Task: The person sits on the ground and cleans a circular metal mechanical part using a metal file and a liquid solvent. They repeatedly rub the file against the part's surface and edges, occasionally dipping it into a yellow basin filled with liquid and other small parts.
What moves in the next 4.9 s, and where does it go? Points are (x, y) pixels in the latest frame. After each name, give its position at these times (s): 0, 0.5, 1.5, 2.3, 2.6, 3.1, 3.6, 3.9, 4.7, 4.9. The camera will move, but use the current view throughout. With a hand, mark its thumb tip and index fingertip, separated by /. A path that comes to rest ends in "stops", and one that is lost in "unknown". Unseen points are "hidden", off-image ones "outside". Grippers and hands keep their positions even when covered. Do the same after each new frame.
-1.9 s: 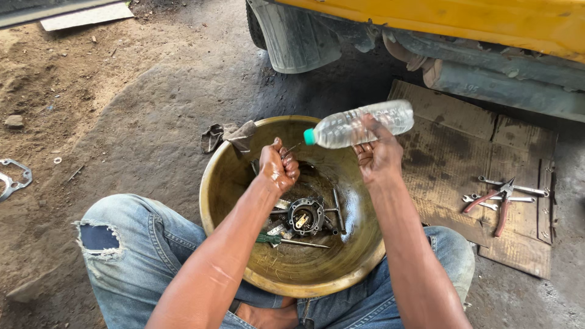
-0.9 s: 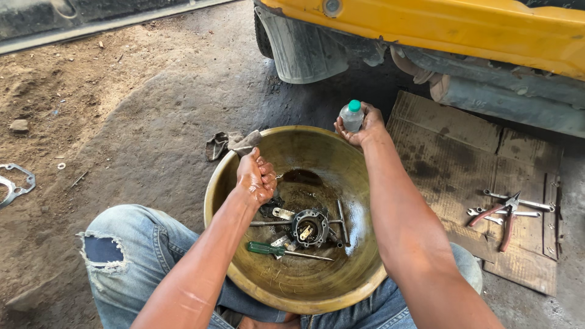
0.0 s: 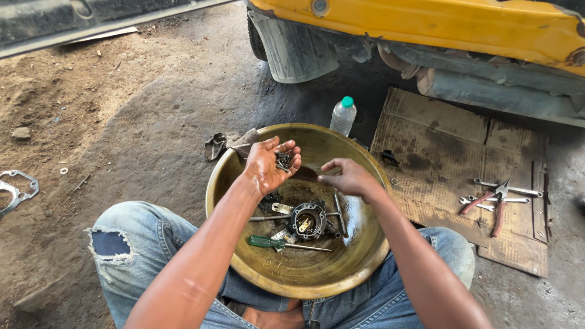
handful of small screws and washers: (284, 160) hidden hidden hidden hidden (398, 183) stops
round metal cover plate: hidden (269, 186) (269, 186) (269, 186) (269, 186) (269, 186) (269, 186) (266, 179) (256, 159) (262, 165)
left hand: (275, 142)/(287, 148) (285, 126)/(285, 152) (419, 169)/(423, 176) (417, 173)/(415, 186) (435, 170)/(429, 184) (311, 159)/(313, 164) (271, 194)/(271, 166) (276, 181)/(272, 178) (240, 135)/(260, 147) (244, 143)/(266, 143)
right hand: (319, 176)/(324, 170) (324, 174)/(323, 164) (339, 171)/(337, 167) (347, 176)/(346, 171) (344, 177)/(343, 172) (328, 185)/(327, 178) (316, 188)/(317, 182) (314, 192)/(317, 190) (309, 201)/(317, 203) (312, 187)/(316, 187)

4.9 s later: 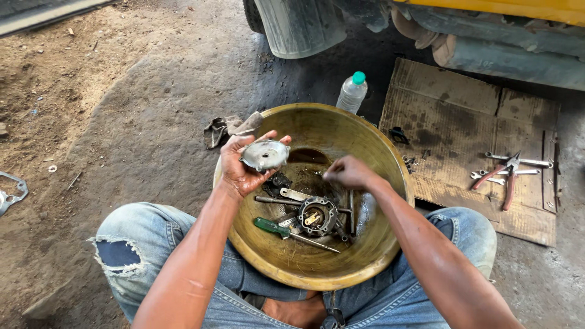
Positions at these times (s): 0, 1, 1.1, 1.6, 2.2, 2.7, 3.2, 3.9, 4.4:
round metal cover plate: (265, 155) (296, 162) (289, 168) (282, 167) (283, 173) (279, 168) (282, 171) (280, 170) (277, 166)
left hand: (248, 136)/(272, 134) (277, 149)/(296, 145) (277, 148)/(296, 145) (265, 141)/(282, 138) (269, 147)/(287, 146) (269, 149)/(284, 142) (269, 150)/(287, 142) (268, 148)/(284, 144) (263, 141)/(282, 143)
right hand: (322, 176)/(326, 176) (269, 196)/(274, 161) (276, 186)/(281, 151) (279, 213)/(290, 168) (276, 208)/(293, 161) (278, 210)/(296, 162) (279, 208)/(290, 158) (281, 218)/(285, 174) (283, 236)/(279, 181)

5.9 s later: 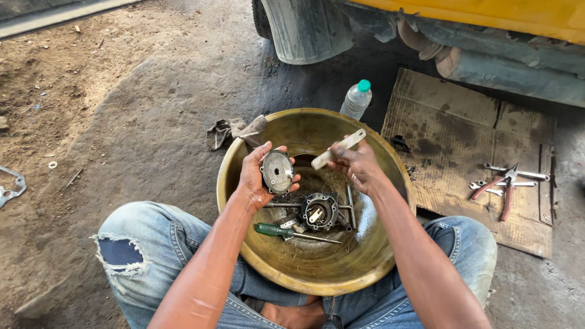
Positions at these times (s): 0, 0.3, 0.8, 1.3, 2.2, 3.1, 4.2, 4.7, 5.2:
round metal cover plate: (277, 172) (271, 173) (269, 176) (293, 187) (296, 188) (295, 189) (292, 188) (290, 188) (293, 177)
flat metal file blade: (339, 149) (329, 139) (303, 138) (342, 149) (325, 148) (327, 149) (319, 147) (316, 148) (342, 151)
left hand: (266, 142)/(285, 148) (260, 144)/(277, 150) (260, 148)/(277, 153) (284, 156)/(302, 163) (288, 155)/(304, 163) (287, 157)/(302, 164) (287, 154)/(298, 165) (285, 156)/(300, 165) (281, 153)/(308, 158)
right hand: (338, 145)/(346, 136) (327, 155)/(328, 155) (303, 163)/(303, 160) (318, 159)/(315, 159) (295, 165)/(295, 164) (296, 170)/(296, 168) (292, 171)/(290, 167) (289, 173)/(289, 172) (313, 150)/(309, 157)

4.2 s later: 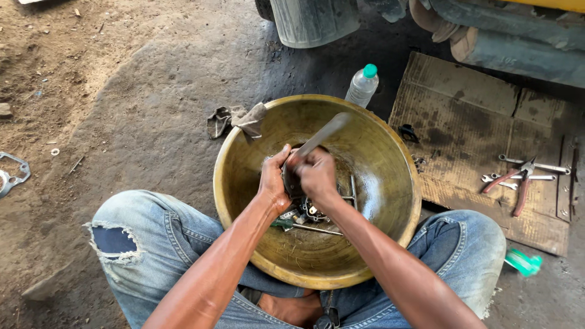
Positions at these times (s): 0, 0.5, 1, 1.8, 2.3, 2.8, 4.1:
flat metal file blade: (321, 136) (317, 138) (344, 141) (332, 140) (332, 138) (330, 136) (327, 136)
right hand: (292, 162)/(290, 157) (289, 163)/(290, 162) (313, 140)/(309, 147) (300, 152)/(301, 157) (300, 149)/(304, 160) (297, 153)/(296, 157) (298, 156)/(297, 160)

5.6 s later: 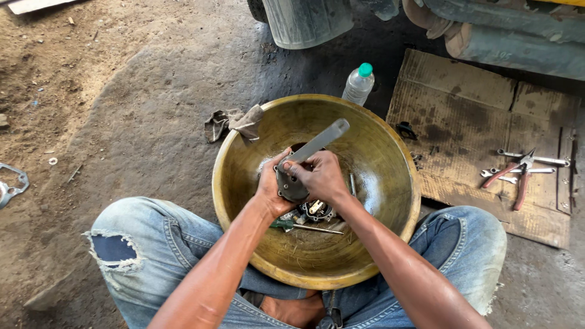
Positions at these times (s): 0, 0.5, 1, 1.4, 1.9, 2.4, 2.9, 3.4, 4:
flat metal file blade: (317, 143) (326, 136) (321, 144) (316, 147) (317, 149) (317, 146) (314, 147) (322, 140) (333, 139)
left hand: (286, 149)/(306, 157) (293, 152)/(317, 164) (295, 160)/(311, 172) (293, 161)/(310, 172) (296, 162)/(311, 173) (294, 159)/(306, 171) (296, 159)/(306, 171) (293, 159)/(294, 173) (287, 150)/(310, 162)
right hand: (288, 165)/(287, 162) (293, 154)/(291, 157) (293, 167)/(292, 168) (287, 169)/(287, 169) (289, 171)/(288, 171) (288, 168)/(289, 171) (288, 174)/(288, 175) (295, 162)/(296, 171) (304, 157)/(301, 159)

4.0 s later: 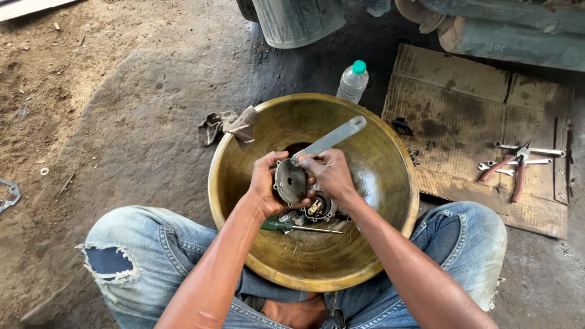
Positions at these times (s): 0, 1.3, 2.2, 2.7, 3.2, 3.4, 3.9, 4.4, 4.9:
round metal cover plate: (290, 181) (287, 186) (289, 193) (288, 191) (287, 192) (289, 191) (299, 180) (293, 181) (291, 183)
flat metal file blade: (330, 139) (310, 148) (303, 155) (297, 159) (303, 154) (308, 153) (333, 136) (330, 139) (324, 143)
left hand: (283, 153)/(307, 163) (286, 157)/(297, 163) (292, 162)/(304, 172) (291, 162)/(299, 172) (291, 164)/(297, 172) (292, 164)/(296, 176) (287, 152)/(313, 165) (286, 152)/(309, 164) (288, 162)/(304, 168)
right hand: (301, 159)/(298, 161) (285, 178)/(286, 180) (284, 188)/(282, 183) (282, 195)/(285, 189) (286, 185)/(283, 182) (292, 180)/(289, 177) (302, 159)/(302, 159) (296, 155)/(296, 156) (291, 165)/(291, 163)

